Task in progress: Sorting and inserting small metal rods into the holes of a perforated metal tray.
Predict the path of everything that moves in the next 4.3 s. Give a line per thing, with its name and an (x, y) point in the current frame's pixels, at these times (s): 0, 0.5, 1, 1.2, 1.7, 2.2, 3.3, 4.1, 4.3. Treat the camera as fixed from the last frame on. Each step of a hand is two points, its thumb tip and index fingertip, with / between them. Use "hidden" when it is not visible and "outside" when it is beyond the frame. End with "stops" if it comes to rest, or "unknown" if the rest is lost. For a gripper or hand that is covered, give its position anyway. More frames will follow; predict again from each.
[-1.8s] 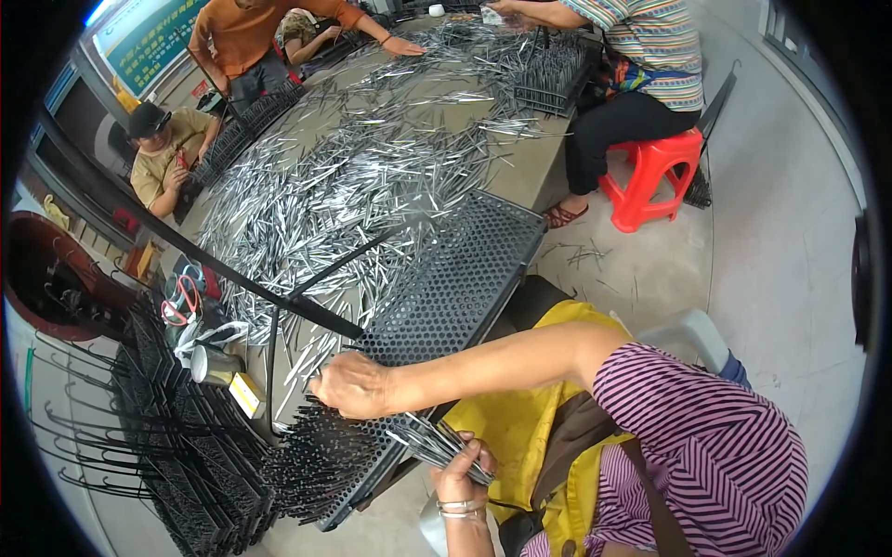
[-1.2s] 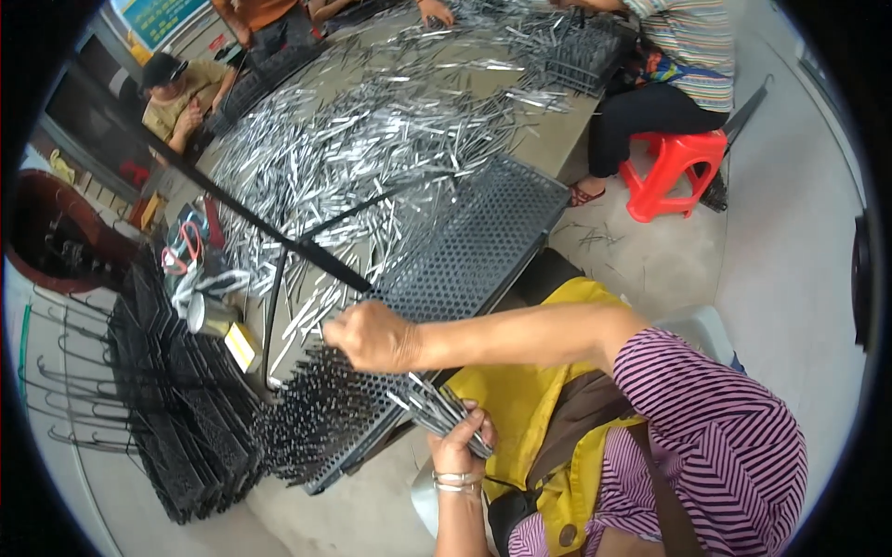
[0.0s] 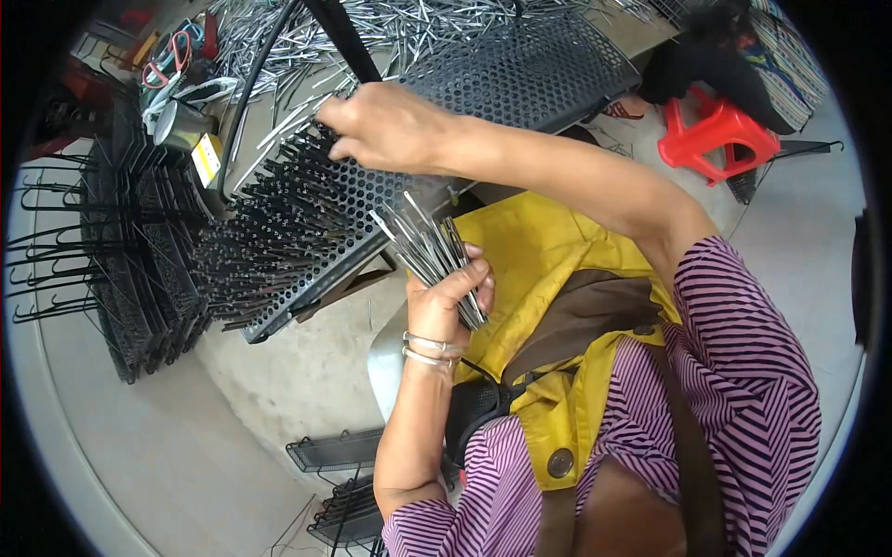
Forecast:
thin metal rod: (424, 219) (441, 208) (381, 117) (373, 113) hidden hidden hidden hidden hidden
thin metal rod: hidden hidden hidden hidden hidden hidden hidden (427, 203) (388, 128)
right hand: (339, 153)/(359, 134) (412, 170)/(416, 172) (382, 74)/(389, 83) (364, 80)/(371, 78) (341, 117)/(345, 119) (387, 166)/(395, 163) (339, 141)/(340, 142) (392, 159)/(401, 173) (371, 83)/(377, 93)

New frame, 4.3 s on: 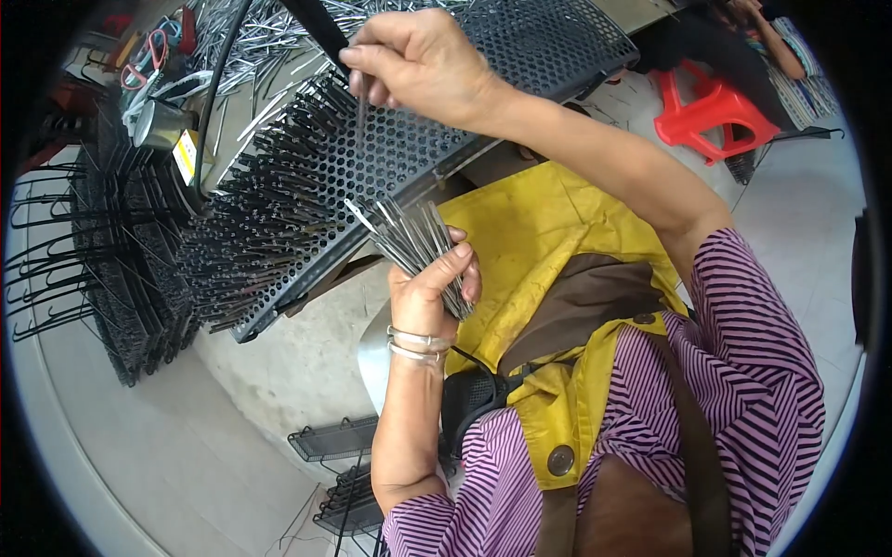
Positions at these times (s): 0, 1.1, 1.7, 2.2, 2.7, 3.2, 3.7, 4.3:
small bunch of metal rods: hidden hidden (420, 198) (436, 207) (347, 122) (325, 127) hidden hidden
left hand: (464, 250)/(456, 233) (458, 251)/(454, 236) (462, 254)/(457, 239) (474, 250)/(473, 236) (459, 239)/(452, 217) (447, 232)/(443, 240) stops
right hand: (341, 68)/(348, 78) (337, 171)/(363, 159) (394, 160)/(400, 161) (416, 173)/(417, 173) (352, 74)/(347, 74) (308, 107)/(307, 96) (294, 141)/(308, 126) (271, 148)/(295, 131)

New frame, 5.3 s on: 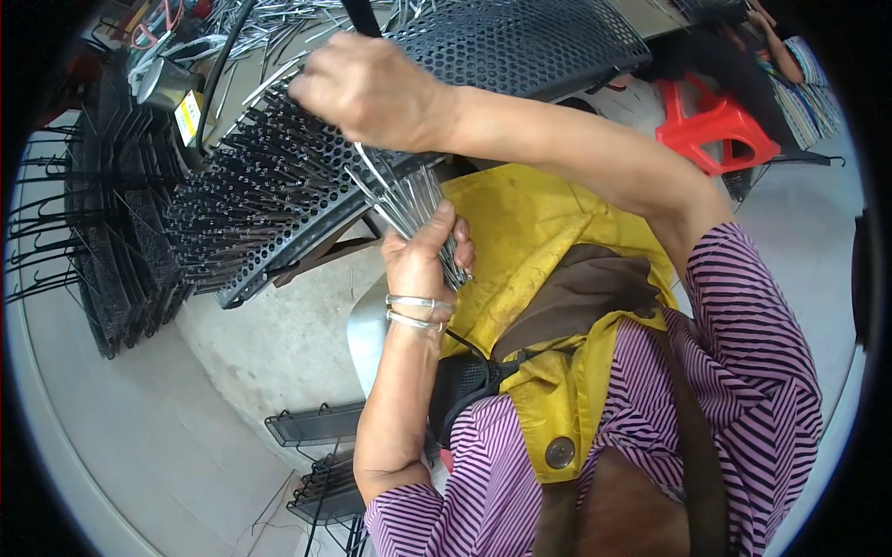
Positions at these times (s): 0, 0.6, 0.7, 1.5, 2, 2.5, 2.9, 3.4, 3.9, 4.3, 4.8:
bundle of thin metal rods: (421, 214) (428, 216) (427, 216) (423, 223) (424, 231) (436, 236) (416, 265) (405, 258) stops
thin metal rod: hidden hidden hidden hidden hidden (454, 191) (438, 225) (425, 218) (350, 95) hidden hidden
left hand: (449, 205)/(443, 210) (463, 208)/(452, 213) (467, 211)/(456, 216) (442, 218)/(445, 200) (446, 225)/(442, 211) (468, 224)/(455, 216) (453, 249)/(444, 248) (440, 241)/(432, 237) (423, 239)/(420, 231) stops
right hand: (323, 100)/(320, 93) (375, 140)/(369, 134) (377, 132)/(365, 122) (349, 40)/(360, 30) (323, 85)/(325, 78) (337, 60)/(328, 57) (334, 53)/(322, 53) (397, 180)/(398, 169) (338, 48)/(340, 36) (322, 94)/(319, 91) (313, 104)/(296, 104)

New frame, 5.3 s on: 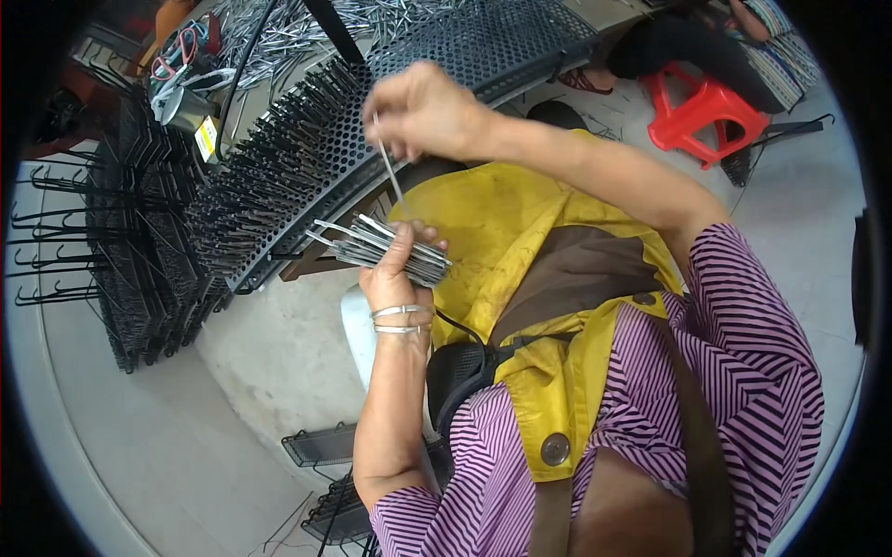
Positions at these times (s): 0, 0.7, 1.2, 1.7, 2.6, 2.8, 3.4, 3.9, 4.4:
thin metal rod: hidden (397, 207) (403, 203) (334, 95) hidden hidden hidden hidden hidden
thin metal rod: hidden hidden hidden hidden (391, 214) (374, 155) hidden hidden hidden
thin metal rod: hidden hidden hidden hidden hidden hidden hidden (381, 208) (326, 119)
right hand: (372, 131)/(368, 129) (309, 83)/(307, 75) (386, 195)/(382, 183) (318, 64)/(324, 54) (378, 201)/(371, 188) (354, 118)/(354, 113) (320, 115)/(317, 114) (368, 204)/(369, 193) (304, 92)/(310, 75)

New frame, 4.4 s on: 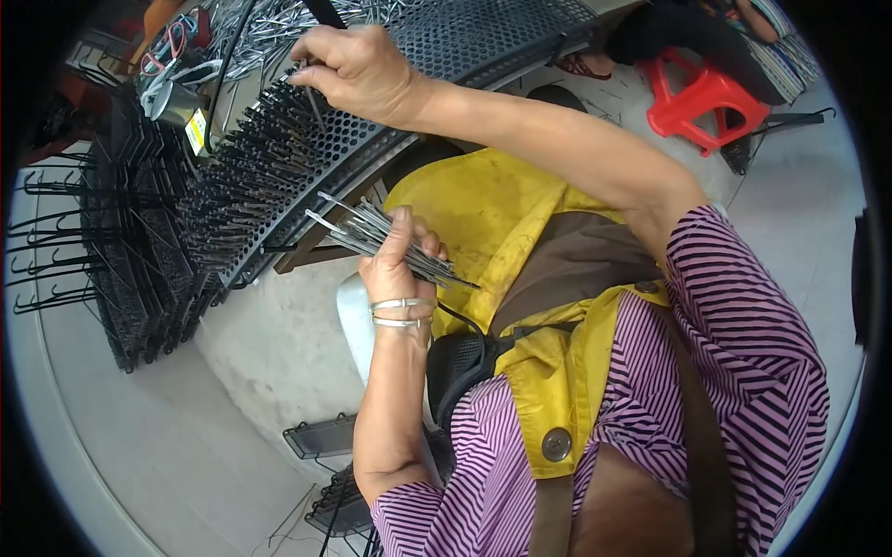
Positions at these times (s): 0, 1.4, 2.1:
right hand: (292, 78)/(298, 61) (378, 146)/(381, 149) (293, 127)/(288, 125)

